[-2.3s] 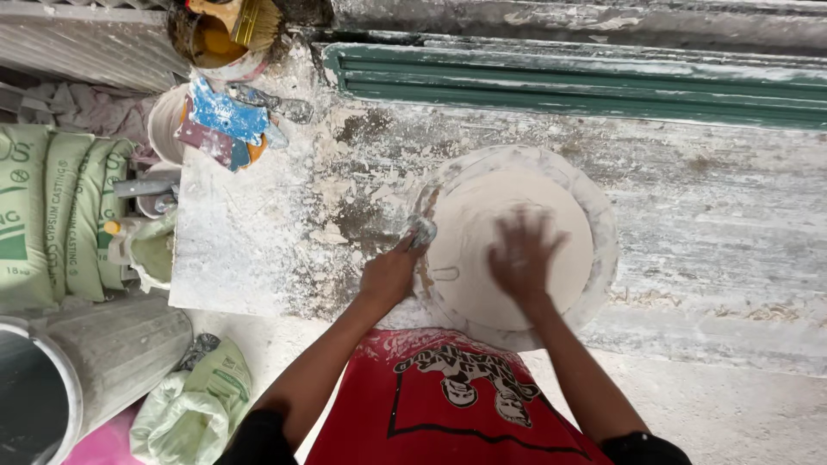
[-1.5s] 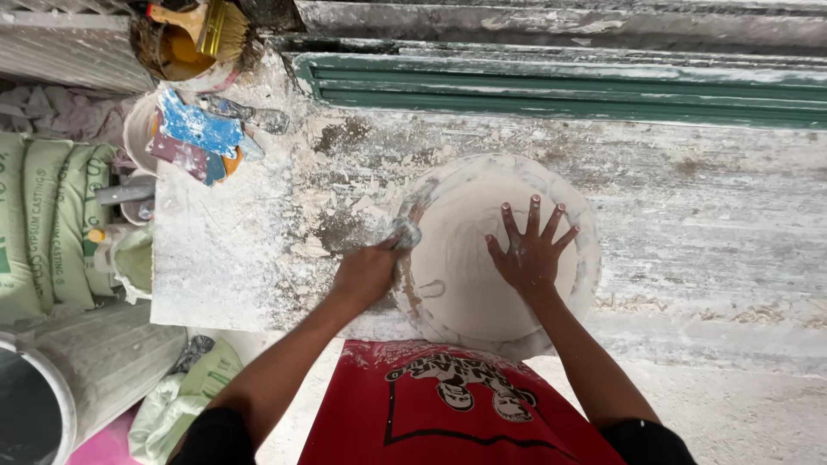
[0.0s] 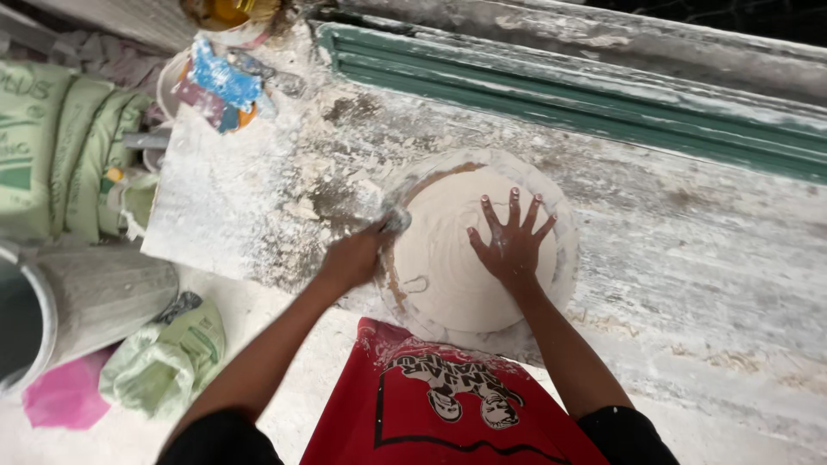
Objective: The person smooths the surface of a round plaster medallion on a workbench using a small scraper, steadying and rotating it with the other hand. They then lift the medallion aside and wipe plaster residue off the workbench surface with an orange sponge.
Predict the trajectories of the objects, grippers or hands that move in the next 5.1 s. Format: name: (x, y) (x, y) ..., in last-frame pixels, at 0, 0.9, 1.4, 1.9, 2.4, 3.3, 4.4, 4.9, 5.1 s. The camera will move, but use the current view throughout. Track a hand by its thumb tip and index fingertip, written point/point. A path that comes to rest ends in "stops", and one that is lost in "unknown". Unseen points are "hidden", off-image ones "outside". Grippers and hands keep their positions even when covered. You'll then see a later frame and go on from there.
round plaster medallion in mold: (477, 251) (471, 254) (473, 258) (471, 261) (472, 263) (471, 262) (469, 264) stops
small metal scraper: (390, 225) (355, 269) (376, 209) (442, 195) (404, 205) (390, 209) (468, 171) (474, 186) (427, 194)
left hand: (380, 246)/(403, 225) (354, 278)/(356, 248) (366, 229)/(383, 209) (405, 211)/(429, 202) (374, 226)/(409, 217) (367, 224)/(398, 213) (436, 191)/(460, 187) (436, 201)/(461, 202) (413, 202)/(437, 206)
right hand: (471, 229)/(485, 199) (462, 237)/(473, 205) (466, 242)/(477, 211) (464, 243)/(477, 212) (460, 247)/(471, 214) (460, 247)/(470, 213) (457, 248)/(466, 216) stops

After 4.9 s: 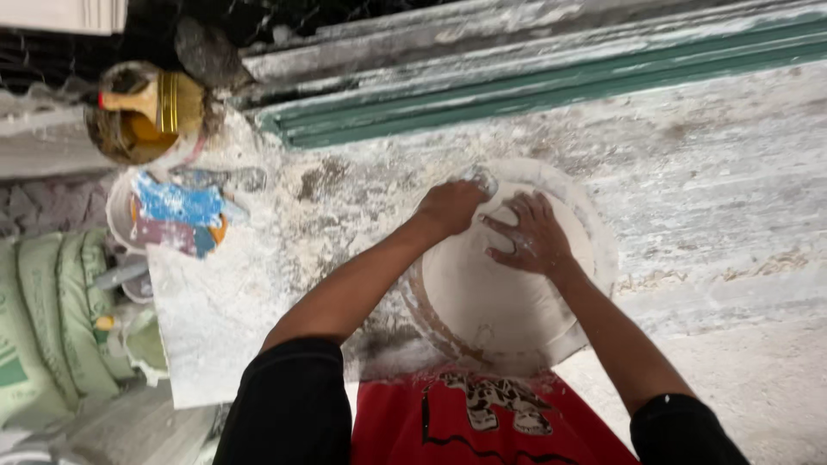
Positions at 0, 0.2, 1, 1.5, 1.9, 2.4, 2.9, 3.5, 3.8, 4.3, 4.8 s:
small metal scraper: (479, 182) (435, 210) (409, 257) (393, 271) (403, 220) (455, 173) (421, 200) (400, 287) (420, 288) (421, 308) (410, 294)
left hand: (449, 213)/(473, 202) (426, 224)/(449, 217) (395, 274)/(418, 250) (399, 273)/(394, 252) (398, 233)/(409, 224) (435, 192)/(449, 182) (429, 210)/(414, 190) (409, 312)/(403, 274) (415, 332)/(418, 289) (418, 345)/(426, 298) (407, 327)/(419, 285)
right hand: (488, 253)/(484, 219) (487, 252)/(483, 219) (489, 255)/(481, 220) (491, 253)/(484, 218) (490, 253)/(483, 218) (491, 256)/(486, 219) (589, 282)/(633, 278) (552, 189)/(574, 168) (493, 243)/(504, 207) (471, 258)/(466, 230) (466, 260)/(461, 233)

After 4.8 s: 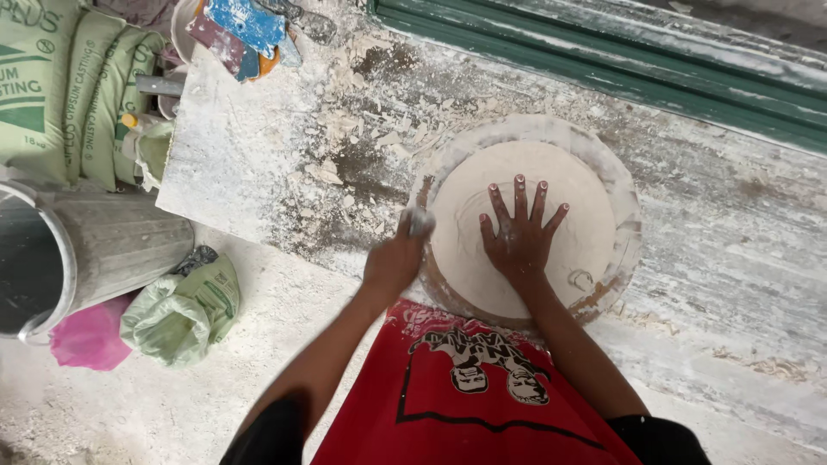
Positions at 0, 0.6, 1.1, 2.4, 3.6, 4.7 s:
round plaster medallion in mold: (526, 225) (522, 227) (520, 228) (522, 229) (528, 236) (527, 246)
small metal scraper: (417, 223) (413, 229) (426, 183) (431, 162) (413, 197) (478, 152)
left hand: (400, 251)/(430, 220) (403, 237)/(433, 216) (420, 198)/(441, 185) (420, 190)/(441, 174) (403, 211)/(427, 199) (461, 173)/(477, 172)
right hand: (486, 217)/(495, 190) (482, 221)/(490, 193) (481, 222)/(488, 193) (485, 217)/(493, 188) (489, 227)/(494, 199) (484, 244)/(488, 218)

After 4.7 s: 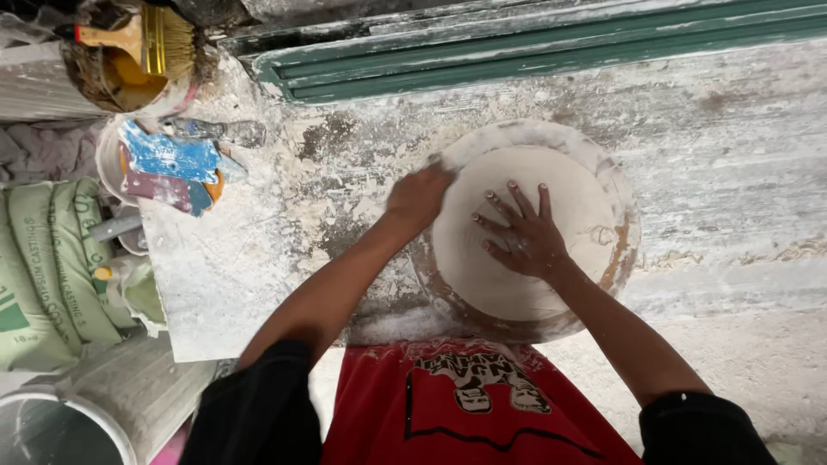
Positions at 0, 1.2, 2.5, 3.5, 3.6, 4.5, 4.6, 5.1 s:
small metal scraper: (439, 165) (458, 165) (422, 186) (457, 142) (448, 159) (490, 123) (479, 132) (485, 139)
left hand: (433, 192)/(447, 183) (449, 184)/(469, 175) (420, 208)/(435, 193) (436, 181)/(456, 167) (442, 181)/(458, 171) (476, 156)/(482, 155) (469, 159)/(478, 155) (480, 154)/(490, 155)
right hand: (484, 246)/(477, 220) (488, 252)/(475, 227) (489, 249)/(475, 225) (578, 149)/(596, 141) (577, 150)/(595, 143) (566, 139)/(588, 107) (566, 137)/(590, 105) (568, 139)/(594, 111)

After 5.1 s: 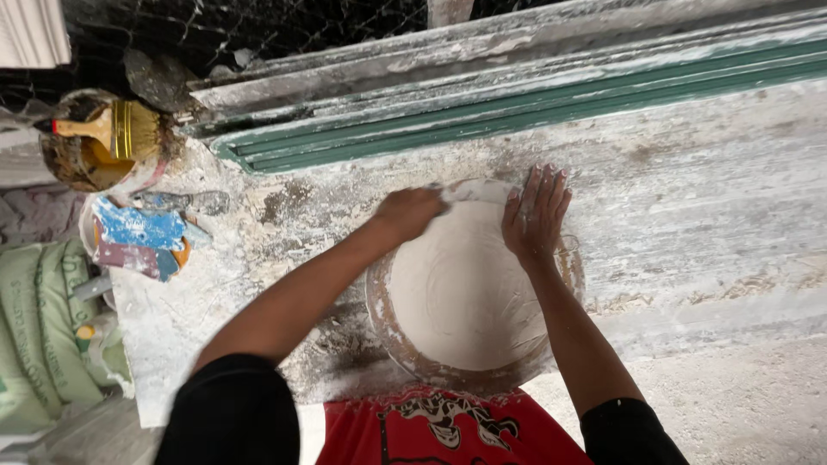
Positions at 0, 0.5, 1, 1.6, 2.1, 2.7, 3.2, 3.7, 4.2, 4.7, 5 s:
round plaster medallion in mold: (476, 285) (475, 286) (475, 283) (484, 264) (481, 250) (475, 252) (472, 250) (474, 251) (477, 265) stops
small metal scraper: (439, 196) (429, 199) (412, 219) (384, 237) (381, 284) (387, 279) (384, 284) (380, 294) (391, 310) (382, 288) (375, 311)
left hand: (435, 210)/(446, 210) (426, 217)/(434, 215) (394, 242)/(422, 229) (385, 256)/(367, 225) (387, 312)/(393, 281) (389, 306)/(396, 288) (383, 317)/(392, 296) (371, 340)/(374, 298) (387, 342)/(393, 301) (377, 334)/(388, 301) (373, 333)/(386, 300)
right hand: (516, 193)/(538, 166) (515, 192)/(536, 169) (523, 191)/(533, 170) (564, 285)/(588, 294) (554, 199)/(581, 185) (538, 191)/(563, 176) (535, 189)/(557, 180) (463, 163)/(470, 143) (466, 179)/(472, 161) (462, 165)/(471, 167) (461, 166)/(471, 171)

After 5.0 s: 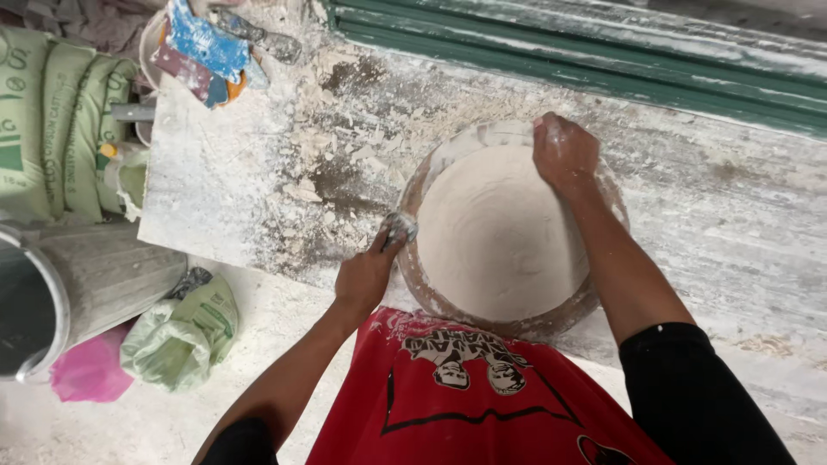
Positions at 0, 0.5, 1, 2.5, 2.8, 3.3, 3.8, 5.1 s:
round plaster medallion in mold: (510, 230) (509, 229) (506, 228) (511, 219) (513, 217) (517, 213) (520, 215) (515, 222)
small metal scraper: (397, 231) (416, 196) (401, 214) (376, 265) (377, 253) (384, 276) (382, 252) (393, 235)
left hand: (387, 251)/(411, 226) (394, 237)/(414, 215) (384, 246)/(414, 214) (375, 283)/(368, 265) (377, 286)/(374, 270) (380, 293)/(378, 277) (380, 255)/(374, 241) (377, 257)/(397, 237)
right hand: (539, 125)/(546, 136) (543, 120)/(548, 129) (541, 118)/(544, 126) (602, 250)/(620, 254) (609, 243)/(614, 252) (606, 258)/(610, 267) (614, 248)/(620, 254) (612, 216)/(633, 220)

